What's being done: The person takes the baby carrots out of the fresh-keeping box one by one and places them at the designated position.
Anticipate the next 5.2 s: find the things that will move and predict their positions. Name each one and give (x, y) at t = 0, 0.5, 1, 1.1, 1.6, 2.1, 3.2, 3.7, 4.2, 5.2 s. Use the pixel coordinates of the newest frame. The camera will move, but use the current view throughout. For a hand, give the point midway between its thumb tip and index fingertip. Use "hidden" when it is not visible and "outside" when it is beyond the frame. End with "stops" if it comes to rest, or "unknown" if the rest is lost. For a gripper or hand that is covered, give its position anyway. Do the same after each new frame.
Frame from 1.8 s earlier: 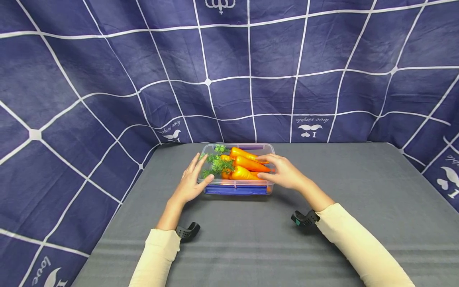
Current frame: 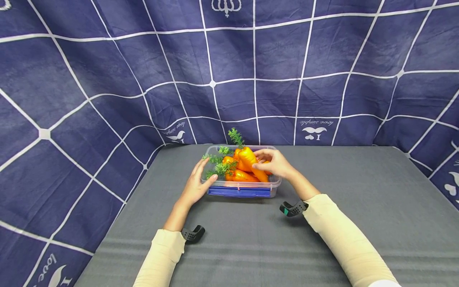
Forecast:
orange carrot with green top: (252, 162) (259, 152) (272, 146) (275, 145) (287, 150) (286, 158) (283, 168) stops
right hand: (251, 162) (259, 148) (274, 140) (277, 140) (289, 145) (287, 154) (284, 162) (285, 151) (274, 144) (247, 162)

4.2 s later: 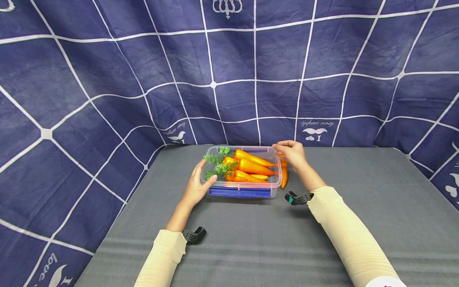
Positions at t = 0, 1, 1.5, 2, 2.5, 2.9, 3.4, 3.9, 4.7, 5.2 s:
orange carrot with green top: (253, 167) (253, 167) (250, 168) (250, 162) (254, 153) (265, 147) (281, 146) (293, 144) (296, 161) (293, 167)
right hand: (274, 145) (247, 162) (246, 169) (245, 162) (252, 147) (265, 139) (281, 139) (298, 140) (297, 155) (294, 161)

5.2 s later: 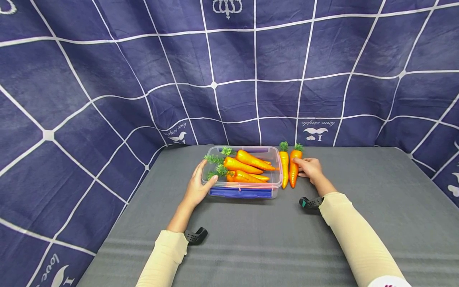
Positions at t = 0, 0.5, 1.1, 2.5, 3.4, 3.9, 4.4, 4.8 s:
orange carrot with green top: (246, 177) (246, 177) (246, 177) (246, 177) (246, 177) (248, 170) (250, 160) (255, 152)
right hand: (295, 161) (296, 160) (290, 146) (243, 169) (243, 179) (244, 168) (247, 155) (254, 146)

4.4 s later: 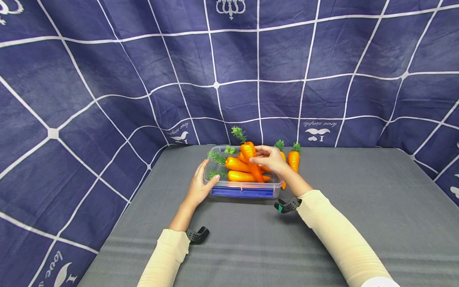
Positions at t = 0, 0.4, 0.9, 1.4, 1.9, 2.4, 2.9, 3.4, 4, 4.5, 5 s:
orange carrot with green top: (252, 160) (257, 152) (268, 147) (285, 149) (301, 153) (305, 161) (303, 169) (304, 169) (309, 167) stops
right hand: (249, 155) (256, 146) (269, 140) (287, 141) (305, 146) (308, 154) (306, 162) (309, 161) (302, 151) (287, 145) (272, 139)

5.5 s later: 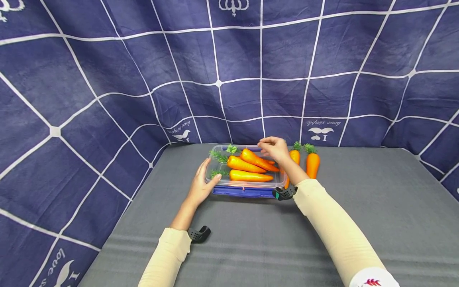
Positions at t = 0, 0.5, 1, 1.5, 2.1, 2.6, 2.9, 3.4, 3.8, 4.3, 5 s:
orange carrot with green top: (257, 160) (257, 160) (255, 161) (254, 161) (257, 149) (266, 144) (275, 146) (293, 151) (308, 157) (322, 164) (324, 169)
right hand: (258, 143) (252, 153) (252, 160) (250, 158) (256, 145) (265, 138) (274, 140) (293, 146) (309, 152) (324, 159) (325, 166)

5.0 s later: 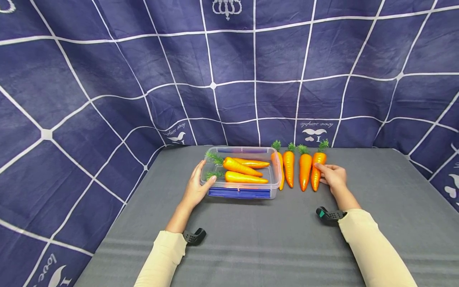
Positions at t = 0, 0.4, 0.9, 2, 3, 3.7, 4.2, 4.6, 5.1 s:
orange carrot with green top: (240, 167) (240, 167) (240, 167) (240, 167) (240, 167) (239, 166) (239, 166) (237, 164) (243, 153)
right hand: (318, 166) (317, 166) (320, 162) (270, 145) (237, 158) (238, 168) (237, 169) (236, 164) (242, 152)

